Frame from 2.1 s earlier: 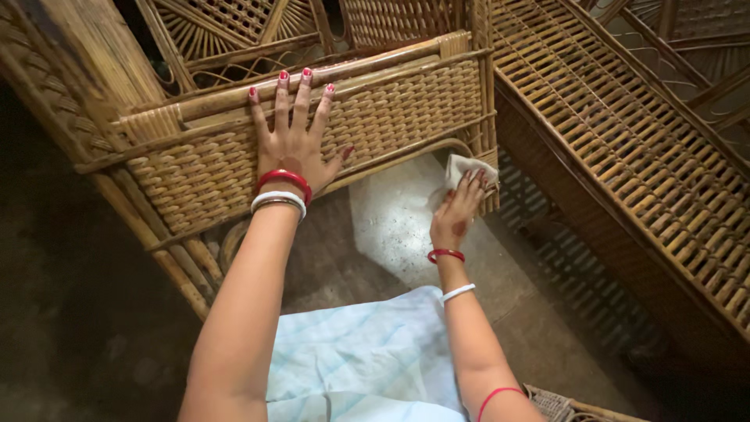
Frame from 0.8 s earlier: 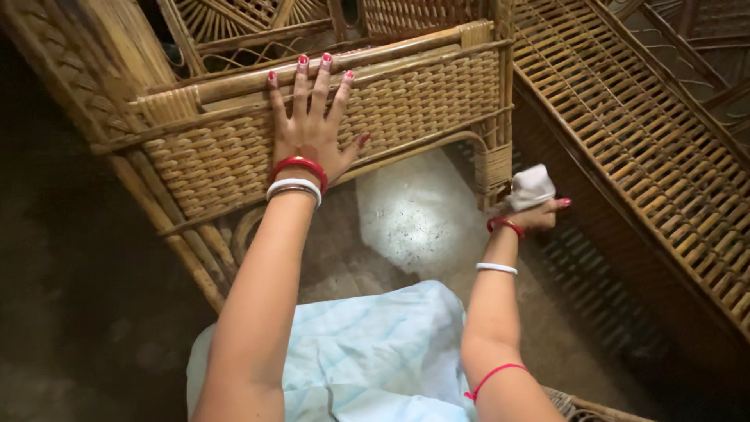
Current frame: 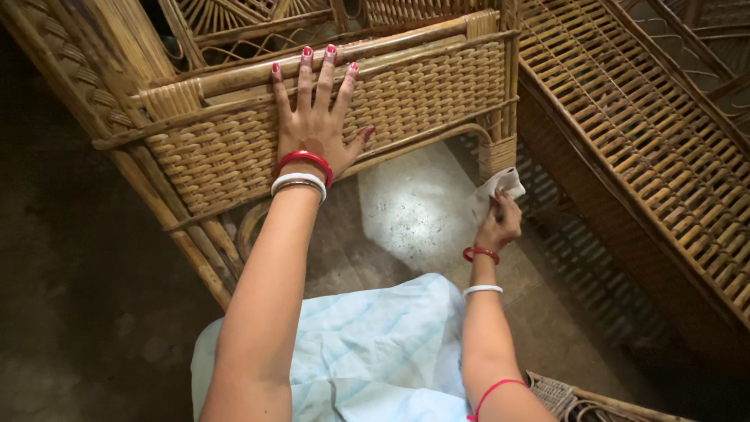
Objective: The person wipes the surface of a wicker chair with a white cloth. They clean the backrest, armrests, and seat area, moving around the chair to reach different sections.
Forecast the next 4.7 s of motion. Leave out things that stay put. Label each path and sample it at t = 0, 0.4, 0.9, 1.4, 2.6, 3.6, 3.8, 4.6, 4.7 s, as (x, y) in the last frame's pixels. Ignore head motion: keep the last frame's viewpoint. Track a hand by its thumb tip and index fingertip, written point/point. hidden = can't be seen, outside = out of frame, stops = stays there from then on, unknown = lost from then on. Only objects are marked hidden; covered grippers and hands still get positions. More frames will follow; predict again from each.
white cloth: (497, 191) (536, 187) (405, 103) (476, 67) (183, 100) (461, 18) (481, 10) (391, 59) (368, 69)
wicker armchair: (328, 111) (329, 109) (325, 109) (324, 108) (254, 99) (309, 66) (311, 62) (317, 82) (312, 87)
left hand: (372, 129)/(351, 64) (370, 128)/(349, 62) (368, 128)/(344, 64) (368, 132)/(341, 64) (181, 159)/(131, 113) (296, 120)/(248, 59) (297, 117)/(250, 57) (305, 132)/(258, 74) (305, 136)/(256, 77)
right hand: (495, 197)/(501, 190) (538, 198)/(557, 195) (390, 127)/(397, 87) (449, 69)/(488, 43) (160, 134)/(142, 85) (443, 23)/outside (466, 19)/outside (367, 71)/(387, 24) (342, 86)/(354, 35)

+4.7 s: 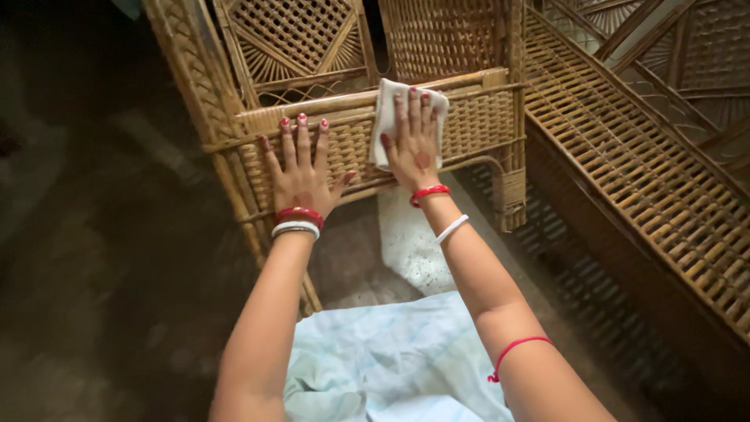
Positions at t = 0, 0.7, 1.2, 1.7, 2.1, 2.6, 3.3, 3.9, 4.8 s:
white cloth: (409, 120) (396, 135) (482, 110) (517, 91) (480, 118) (382, 157) (408, 156) (495, 134) (445, 123)
wicker armchair: (366, 131) (368, 139) (379, 131) (379, 122) (378, 131) (372, 147) (376, 152) (388, 149) (377, 151)
left hand: (355, 171)/(321, 121) (357, 181)/(307, 128) (363, 175)/(315, 122) (363, 170)/(317, 116) (368, 175)/(320, 122) (369, 185)/(320, 133) (354, 185)/(316, 139) (358, 182)/(323, 137) (353, 184)/(315, 141)
right hand: (385, 133)/(400, 93) (369, 160)/(378, 118) (458, 123)/(481, 90) (500, 102)/(520, 76) (457, 124)/(480, 96) (356, 179)/(369, 140) (384, 181)/(395, 140) (473, 147)/(493, 114) (420, 130)/(442, 100)

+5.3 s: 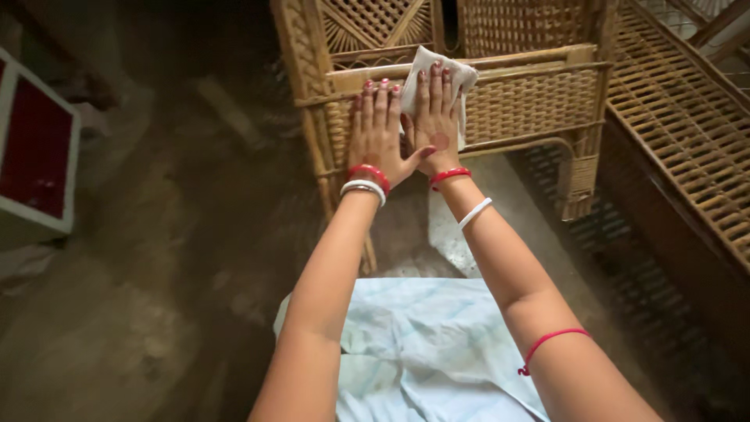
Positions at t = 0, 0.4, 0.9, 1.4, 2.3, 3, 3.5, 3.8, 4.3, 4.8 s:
white cloth: (438, 91) (347, 106) (353, 110) (466, 86) (460, 89) (355, 106) (378, 115) (439, 109) (549, 98) (515, 102)
wicker armchair: (455, 105) (438, 109) (430, 116) (425, 99) (440, 97) (447, 102) (452, 106) (445, 106) stops
left hand: (433, 148)/(390, 87) (337, 155)/(293, 116) (338, 151)/(293, 115) (328, 146)/(278, 112) (363, 145)/(311, 106) (366, 150)/(315, 115) (368, 153)/(323, 112) (364, 151)/(333, 110) stops
right hand: (403, 114)/(426, 71) (316, 135)/(321, 89) (328, 138)/(334, 92) (438, 103)/(459, 63) (432, 101)/(452, 67) (330, 149)/(324, 102) (355, 151)/(363, 104) (410, 133)/(433, 96) (517, 109)/(550, 87) (486, 112)/(520, 91)

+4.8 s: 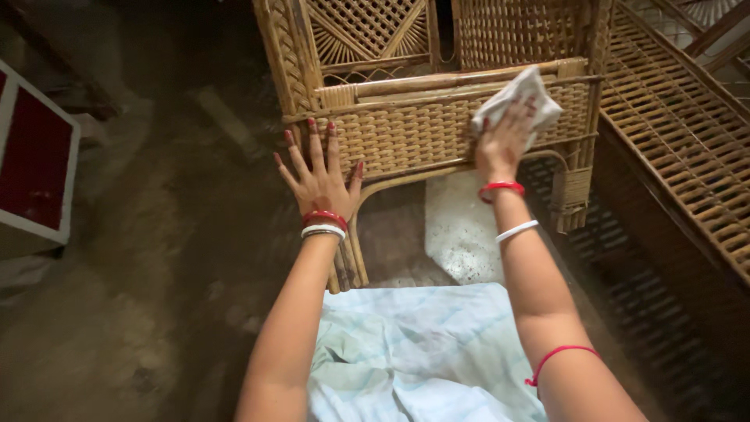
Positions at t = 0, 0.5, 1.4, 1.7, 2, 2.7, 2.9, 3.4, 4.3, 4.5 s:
white cloth: (518, 105) (409, 123) (395, 112) (456, 100) (492, 90) (458, 85) (454, 82) (458, 52) (349, 10) outside
wicker armchair: (439, 115) (443, 121) (443, 111) (440, 112) (426, 121) (386, 98) (380, 88) (380, 30) outside outside
left hand: (362, 161)/(331, 122) (372, 169)/(317, 127) (366, 182)/(346, 132) (362, 183)/(337, 136) (348, 197)/(321, 153) (375, 216)/(389, 186) (378, 216)/(386, 188) (347, 217)/(357, 195) (199, 161)/(171, 122) (184, 108)/(158, 70)
right hand: (488, 116)/(523, 95) (379, 155)/(400, 114) (366, 136)/(374, 88) (428, 117)/(444, 75) (472, 96)/(485, 70) (461, 78)/(461, 65) (456, 78)/(460, 65) (449, 65)/(450, 42) outside outside

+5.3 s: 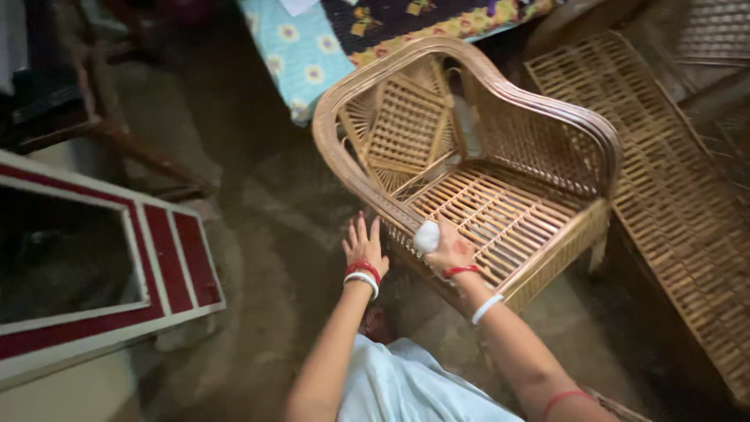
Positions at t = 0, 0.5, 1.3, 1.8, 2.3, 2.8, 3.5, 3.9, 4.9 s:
white cloth: (428, 237) (502, 285) (494, 204) (522, 179) (540, 163) (563, 142) (532, 173) (532, 163) (527, 164)
wicker armchair: (469, 182) (469, 193) (459, 246) (454, 221) (434, 200) (451, 187) (438, 190) (444, 182) (450, 182)
left hand: (387, 260)/(376, 218) (406, 278)/(421, 250) (415, 278)/(411, 259) (428, 253)/(424, 228) (441, 233)/(430, 207) (470, 209)/(455, 188) (479, 212)/(470, 196) (461, 210)/(449, 192) (445, 213)/(440, 196)
right hand: (429, 254)/(441, 212) (515, 298)/(499, 263) (514, 207)/(484, 194) (539, 184)/(506, 166) (555, 171)/(522, 153) (571, 153)/(550, 133) (545, 176)/(517, 159) (546, 170)/(521, 151) (538, 170)/(516, 157)

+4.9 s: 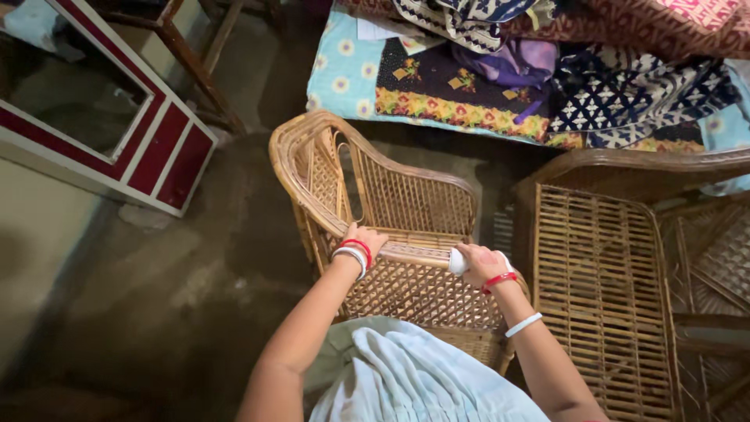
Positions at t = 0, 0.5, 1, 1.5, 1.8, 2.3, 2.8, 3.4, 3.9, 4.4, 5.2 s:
white cloth: (459, 261) (463, 257) (407, 261) (435, 267) (488, 281) (474, 277) (532, 284) (543, 307) (528, 284) (397, 252) (319, 156)
wicker armchair: (393, 234) (390, 232) (420, 249) stops
left hand: (375, 257)/(381, 242) (372, 260)/(379, 238) (373, 259)/(382, 230) (400, 275)/(410, 243) (416, 302)/(434, 262) (437, 304)/(450, 260) (478, 321)/(496, 268) (471, 321)/(488, 265) (466, 324)/(478, 264) (375, 271)/(380, 234) (306, 251)/(304, 215)
right hand: (465, 272)/(456, 251) (470, 267)/(460, 243) (393, 281)/(397, 249) (421, 274)/(419, 254) (502, 284)/(498, 268) (481, 280)/(479, 266) (547, 290)/(548, 274) (541, 315)/(565, 301) (530, 294)/(543, 272) (410, 254)/(403, 238) (318, 164)/(327, 152)

